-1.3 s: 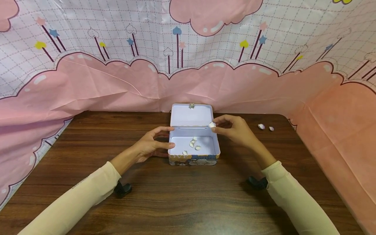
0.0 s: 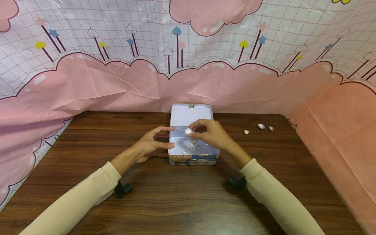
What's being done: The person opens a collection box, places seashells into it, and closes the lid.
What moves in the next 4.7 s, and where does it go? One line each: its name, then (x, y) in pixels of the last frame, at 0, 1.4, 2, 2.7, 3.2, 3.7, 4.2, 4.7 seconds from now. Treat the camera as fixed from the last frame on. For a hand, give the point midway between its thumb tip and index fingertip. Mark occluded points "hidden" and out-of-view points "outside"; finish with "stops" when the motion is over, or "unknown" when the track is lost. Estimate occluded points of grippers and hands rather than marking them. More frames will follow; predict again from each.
large white seashell: (189, 131) (187, 147) stops
right hand: (192, 132) (205, 130) (216, 127) (229, 127) (240, 125) (247, 128) (246, 133) (247, 133)

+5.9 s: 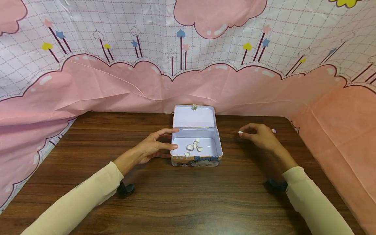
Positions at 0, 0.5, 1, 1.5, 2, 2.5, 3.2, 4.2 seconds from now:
small white seashell: (240, 132) (232, 131) (222, 129) (211, 128) (202, 143) stops
right hand: (240, 132) (232, 131) (223, 129) (212, 129) (209, 128) (214, 128) (227, 129) (253, 128)

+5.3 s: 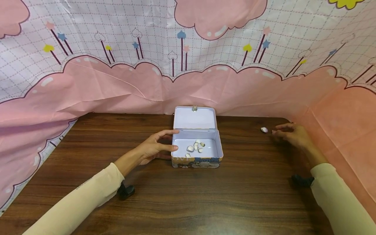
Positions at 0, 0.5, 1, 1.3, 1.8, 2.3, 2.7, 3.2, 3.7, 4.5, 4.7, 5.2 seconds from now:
small pale purple seashell: (274, 132) (274, 132) (274, 132) (275, 131) (274, 130) (273, 130) (271, 130) (261, 128) (245, 130) (227, 128) (223, 128) (213, 128)
right hand: (275, 130) (276, 131) (274, 130) (273, 131) (274, 131) (273, 130) (271, 129) (260, 127) (245, 130) (228, 129) (224, 128) (214, 128)

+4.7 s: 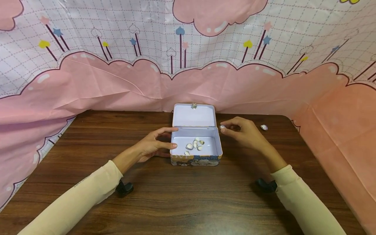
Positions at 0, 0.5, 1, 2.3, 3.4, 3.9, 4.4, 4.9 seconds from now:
small pale purple seashell: (222, 127) (213, 126) (203, 126) (194, 138) stops
right hand: (223, 127) (214, 127) (205, 127) (194, 127) (208, 126) (216, 127) (224, 130) (235, 130)

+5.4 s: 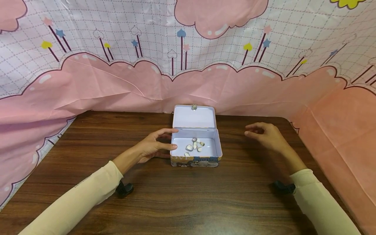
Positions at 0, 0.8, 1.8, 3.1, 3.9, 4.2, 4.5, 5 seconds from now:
oval white and purple seashell: (263, 129) (263, 129) (263, 129) (248, 130) (233, 129) (226, 129) (220, 129) (211, 138)
right hand: (246, 130) (259, 129) (263, 129) (247, 130) (232, 130) (225, 129) (220, 130) (213, 134)

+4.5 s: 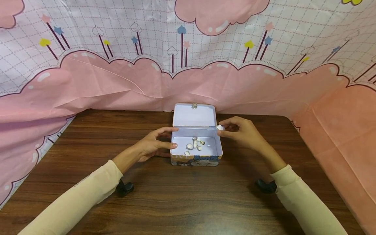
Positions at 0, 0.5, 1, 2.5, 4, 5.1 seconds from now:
tin box with hinged lid: (196, 136) (196, 136) (196, 136) (196, 136) (196, 131) (197, 126)
oval white and purple seashell: (220, 127) (212, 137) (209, 140) stops
left hand: (180, 137) (180, 137) (180, 136) (171, 110) (174, 103) (173, 102)
right hand: (220, 128) (214, 132) (217, 130) (222, 112) (221, 102) (224, 99)

